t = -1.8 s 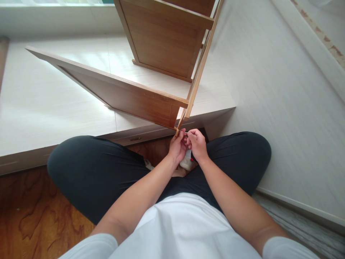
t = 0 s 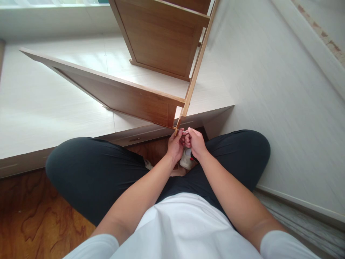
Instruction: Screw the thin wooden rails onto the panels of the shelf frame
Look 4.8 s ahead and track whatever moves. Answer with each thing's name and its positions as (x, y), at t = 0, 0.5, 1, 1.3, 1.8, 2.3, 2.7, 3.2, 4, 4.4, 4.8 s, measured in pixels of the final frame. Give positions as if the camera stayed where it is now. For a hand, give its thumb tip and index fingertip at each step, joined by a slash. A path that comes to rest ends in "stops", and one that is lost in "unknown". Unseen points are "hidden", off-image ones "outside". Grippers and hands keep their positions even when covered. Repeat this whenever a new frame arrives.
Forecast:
wooden shelf frame with three panels: (160, 46) (159, 46) (158, 46) (158, 45) (160, 43) (162, 42) (162, 42) (153, 34) (153, 34) (153, 34) (150, 38)
small metal hex key: (185, 131) (184, 132) (182, 132) (182, 132) (182, 131) (182, 131) (182, 130) (184, 127) (183, 126) (180, 126) (179, 129)
left hand: (183, 130)/(183, 130) (184, 130)/(183, 130) (182, 131)/(182, 131) (182, 131)/(182, 131) (182, 131)/(181, 132) (182, 131)/(181, 134) (183, 132)/(182, 134) (171, 134)/(177, 133) (160, 136)/(159, 138) unknown
right hand: (187, 127)/(186, 134) (186, 128)/(185, 137) (184, 130)/(184, 137) (184, 129)/(183, 137) (183, 129)/(182, 137) (184, 128)/(181, 137) (186, 127)/(183, 137) (189, 128)/(186, 133) (188, 125)/(181, 137) (186, 126)/(176, 138) (185, 127)/(175, 140)

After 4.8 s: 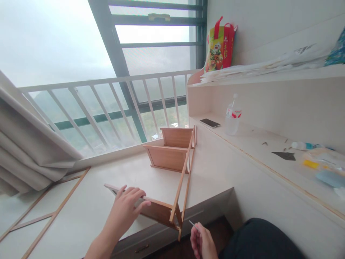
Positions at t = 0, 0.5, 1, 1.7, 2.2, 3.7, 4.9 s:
wooden shelf frame with three panels: (166, 163) (161, 167) (156, 172) (156, 175) (149, 178) (158, 166) (158, 174)
left hand: (148, 200)/(146, 199) (152, 210)/(145, 213) (155, 220)/(145, 224) (158, 227)/(146, 232) (146, 238)/(135, 243) (128, 213)/(139, 208) (139, 222)/(152, 218)
right hand: (196, 220)/(191, 240) (194, 221)/(190, 240) (194, 223)/(190, 239) (193, 215)/(191, 225) unknown

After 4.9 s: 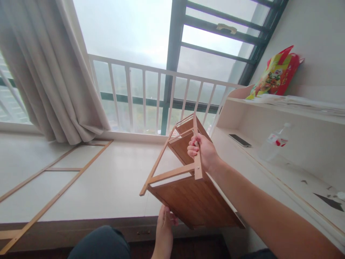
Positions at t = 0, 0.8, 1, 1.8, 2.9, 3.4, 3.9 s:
wooden shelf frame with three panels: (189, 169) (178, 167) (182, 171) (185, 174) (188, 170) stops
small metal hex key: hidden (147, 158) (146, 164) hidden hidden (227, 208) (220, 212)
ladder-shaped wooden side rail frame: (64, 170) (64, 170) (64, 170) (64, 170) (64, 170) (61, 180) (61, 186)
left hand: (169, 205)/(174, 207) (162, 226)/(162, 222) (164, 237)/(163, 232) (155, 229)/(161, 227) (71, 221)/(64, 216) (42, 236)/(26, 234) (48, 234)/(36, 238)
right hand: (195, 135)/(197, 141) (150, 159)/(145, 165) (149, 166)/(142, 173) (152, 153)/(145, 159) unknown

